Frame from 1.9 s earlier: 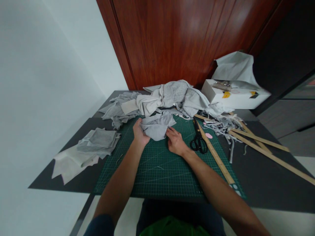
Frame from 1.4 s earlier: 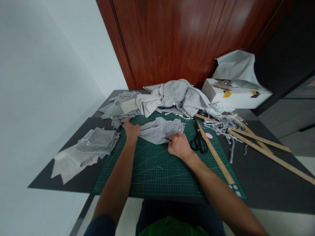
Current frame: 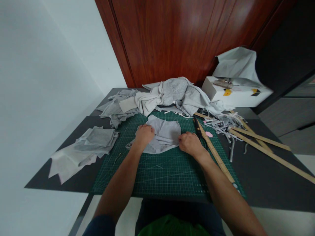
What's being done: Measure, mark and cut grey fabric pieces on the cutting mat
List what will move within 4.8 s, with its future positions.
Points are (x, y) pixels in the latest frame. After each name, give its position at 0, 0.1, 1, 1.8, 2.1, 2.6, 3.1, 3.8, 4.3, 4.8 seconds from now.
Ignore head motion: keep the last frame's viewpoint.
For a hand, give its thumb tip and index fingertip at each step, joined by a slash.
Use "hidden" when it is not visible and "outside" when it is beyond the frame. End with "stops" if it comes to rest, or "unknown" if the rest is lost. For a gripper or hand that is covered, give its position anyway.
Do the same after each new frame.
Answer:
grey rectangular fabric piece: (162, 135) (162, 136) (165, 133) (168, 146) (170, 143) (169, 144) (169, 145) (163, 152) (165, 153) (166, 151)
left hand: (152, 129)/(153, 131) (151, 129)/(155, 129) (151, 131)/(151, 126) (156, 138)/(157, 137) (147, 146)/(158, 138) (153, 156)/(156, 154) (157, 146)/(159, 143) (167, 146)/(168, 136) (169, 144)/(168, 133) (172, 149)/(173, 136)
right hand: (181, 141)/(180, 141) (180, 139)/(178, 140) (172, 146)/(162, 139) (178, 138)/(173, 134) (184, 140)/(176, 132) (183, 148)/(179, 148) (184, 145)/(178, 144) (182, 148)/(178, 148) (184, 143)/(182, 142) (192, 141)/(189, 139)

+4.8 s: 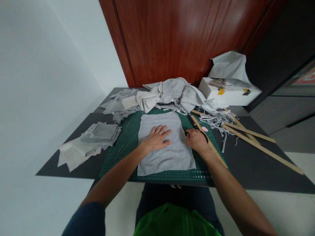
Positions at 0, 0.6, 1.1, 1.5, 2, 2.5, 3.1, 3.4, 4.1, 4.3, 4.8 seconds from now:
wooden ruler: (207, 138) (213, 137) stops
left hand: (170, 143)/(171, 131) (168, 137)/(169, 130) (167, 148)/(168, 135) (161, 171)/(170, 143) (160, 174)/(171, 145) (164, 173)/(173, 147) (155, 132)/(156, 126) (154, 126)/(155, 123) (151, 124)/(153, 120) stops
right hand: (189, 135)/(186, 134) (178, 140)/(176, 133) (178, 147)/(174, 139) (189, 174)/(174, 148) (184, 171)/(173, 146) (182, 165)/(174, 143) (178, 134)/(176, 129) (179, 132)/(176, 127) (184, 123)/(184, 118) (179, 123)/(178, 117) (179, 123)/(179, 119)

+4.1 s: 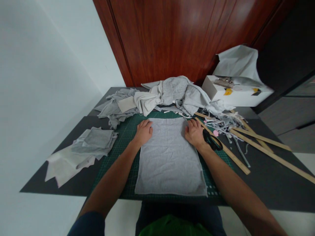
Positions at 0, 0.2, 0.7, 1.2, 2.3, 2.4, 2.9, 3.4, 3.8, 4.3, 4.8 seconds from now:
wooden ruler: (220, 143) (220, 143) (220, 143) (219, 141) (216, 134) (217, 134) (199, 128) (176, 132) (178, 133) (176, 135) (178, 137)
left hand: (150, 128)/(153, 124) (150, 128)/(153, 123) (150, 127)/(152, 122) (151, 126)/(151, 122) (151, 127)/(153, 123) (151, 127)/(152, 123) (153, 126)/(155, 123) (149, 130)/(149, 129) (143, 131)/(144, 132) (142, 132)/(147, 131) (143, 134)/(147, 132)
right hand: (187, 127)/(187, 122) (182, 128)/(180, 121) (182, 128)/(182, 122) (204, 126)/(202, 125) (201, 123)/(205, 124) (204, 123)/(206, 125) (184, 126)/(178, 126) (177, 134)/(174, 130) (178, 136)/(174, 132) (180, 135)/(174, 135) (177, 140)/(173, 134)

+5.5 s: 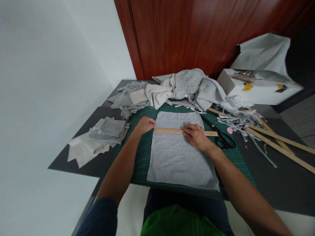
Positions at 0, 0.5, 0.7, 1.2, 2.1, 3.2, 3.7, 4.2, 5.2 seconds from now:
wooden ruler: (186, 132) (183, 131) (183, 131) (183, 130) (183, 131) (199, 121) (192, 122) (191, 124) (191, 118)
left hand: (153, 126)/(156, 124) (154, 127)/(156, 124) (154, 127)/(156, 124) (155, 127)/(155, 124) (154, 126)/(156, 125) (160, 124)/(163, 119) (157, 118)/(159, 116) (157, 119)/(159, 114) (154, 115)/(158, 117)
right hand: (184, 133)/(180, 131) (211, 128)/(206, 126) (208, 131)/(203, 128) (207, 135)/(201, 130) (196, 133)/(192, 132) (209, 129)/(207, 123) (202, 129)/(198, 125) (201, 129)/(197, 126) (200, 127)/(199, 122)

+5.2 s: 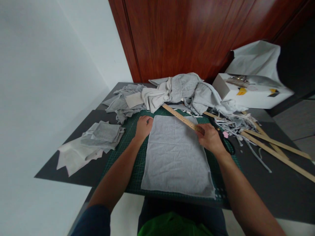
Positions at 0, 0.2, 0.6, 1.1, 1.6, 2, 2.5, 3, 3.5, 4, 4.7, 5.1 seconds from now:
wooden ruler: (187, 123) (185, 128) (166, 143) (155, 145) (150, 138) (150, 142) (151, 144) (152, 143) (152, 143) (152, 143) (170, 143) (173, 130)
left hand: (150, 119)/(155, 121) (158, 120)/(161, 122) (162, 127)/(161, 129) (155, 129)/(156, 130) (155, 120)/(153, 120) (154, 121)/(153, 125) (153, 125)/(153, 131) (154, 126)/(154, 131) (154, 126)/(154, 132) (154, 126)/(154, 132) (162, 127)/(161, 127) (160, 123)/(160, 124)
right hand: (197, 131)/(195, 127) (188, 135)/(185, 131) (173, 147)/(170, 144) (178, 144)/(174, 137) (178, 144)/(174, 137) (178, 144)/(174, 137) (178, 144)/(174, 137) (178, 144)/(175, 137) (179, 144)/(175, 137) (179, 144)/(175, 137) (185, 133)/(178, 132) (186, 138)/(181, 133)

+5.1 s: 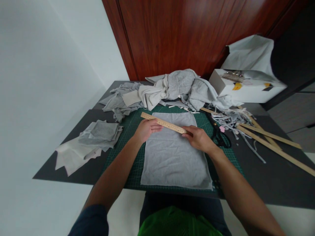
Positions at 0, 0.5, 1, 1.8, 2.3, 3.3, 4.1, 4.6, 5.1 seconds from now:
grey rectangular fabric piece: (175, 149) (175, 149) (177, 149) (176, 157) (175, 153) (175, 153) stops
wooden ruler: (171, 127) (183, 124) (182, 125) (178, 122) (177, 121) (178, 121) (179, 120) stops
left hand: (158, 120)/(158, 121) (152, 122)/(155, 119) (174, 139)/(173, 126) (167, 134)/(164, 126) (165, 133)/(162, 125) (165, 133)/(163, 125) (166, 133)/(163, 127) (165, 132)/(162, 125) (165, 133)/(162, 123)
right hand: (184, 134)/(179, 129) (195, 128)/(189, 124) (194, 130)/(188, 124) (186, 125)/(183, 122) (193, 124)/(190, 121) (189, 128)/(185, 123) (188, 127)/(184, 123) (188, 127)/(186, 122) (185, 128)/(183, 121)

